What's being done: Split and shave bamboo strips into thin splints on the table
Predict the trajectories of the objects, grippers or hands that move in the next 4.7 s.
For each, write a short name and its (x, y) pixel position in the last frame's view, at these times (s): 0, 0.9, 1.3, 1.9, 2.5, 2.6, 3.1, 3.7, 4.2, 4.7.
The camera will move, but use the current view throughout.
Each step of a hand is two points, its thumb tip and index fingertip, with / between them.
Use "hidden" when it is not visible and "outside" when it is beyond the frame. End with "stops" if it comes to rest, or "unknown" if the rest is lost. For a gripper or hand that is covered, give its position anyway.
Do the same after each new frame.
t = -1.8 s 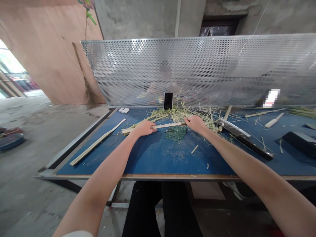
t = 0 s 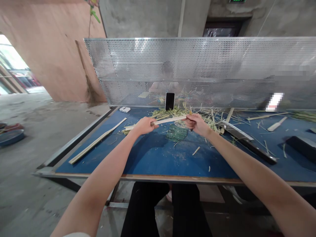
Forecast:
flat pale bamboo strip: (169, 120) (143, 111) (146, 118) (148, 118) (159, 122) (158, 122) (164, 121) (162, 123) (167, 123) (167, 123)
small thin carving knife: (191, 121) (185, 118) (183, 121) (180, 121) (172, 135) (174, 134) (187, 122) (171, 124) (178, 122) (180, 123)
left hand: (158, 126)/(155, 127) (144, 104)/(146, 109) (147, 113)/(146, 112) (149, 114)/(147, 113) (155, 113)/(156, 117) (152, 111)/(155, 117) (137, 106)/(144, 115) (144, 110)/(147, 117) (152, 113)/(152, 119) (153, 113)/(151, 118)
right hand: (186, 115)/(185, 121) (180, 118)/(181, 125) (178, 120)/(180, 127) (175, 123)/(177, 129) (164, 136)/(172, 139) (167, 136)/(174, 139) (182, 124)/(183, 126) (171, 122)/(171, 126) (175, 122)/(173, 123) (176, 122)/(175, 124)

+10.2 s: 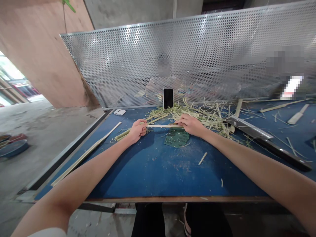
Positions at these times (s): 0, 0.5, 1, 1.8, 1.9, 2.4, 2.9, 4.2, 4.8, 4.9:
right hand: (179, 123)/(174, 124) (179, 124)/(175, 127) (179, 122)/(176, 124) (180, 122)/(178, 126) (180, 123)/(178, 126) (180, 121)/(179, 124) stops

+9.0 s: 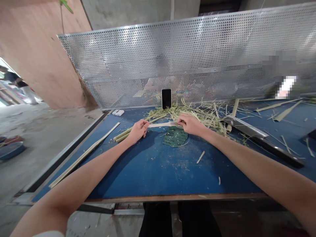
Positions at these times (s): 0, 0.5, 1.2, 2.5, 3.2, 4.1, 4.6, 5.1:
small thin carving knife: (180, 122) (181, 123) (177, 126) (173, 128) (174, 125) (173, 123) (172, 122) (174, 124)
left hand: (151, 123)/(149, 126) (152, 125)/(152, 127) (158, 137)/(156, 137) (158, 134)/(159, 132) (157, 134)/(160, 131) (157, 131)/(160, 131) stops
right hand: (181, 123)/(181, 125) (178, 123)/(180, 126) (177, 124)/(178, 127) (173, 127)/(174, 128) (176, 126)/(176, 128) (173, 123)/(178, 125) stops

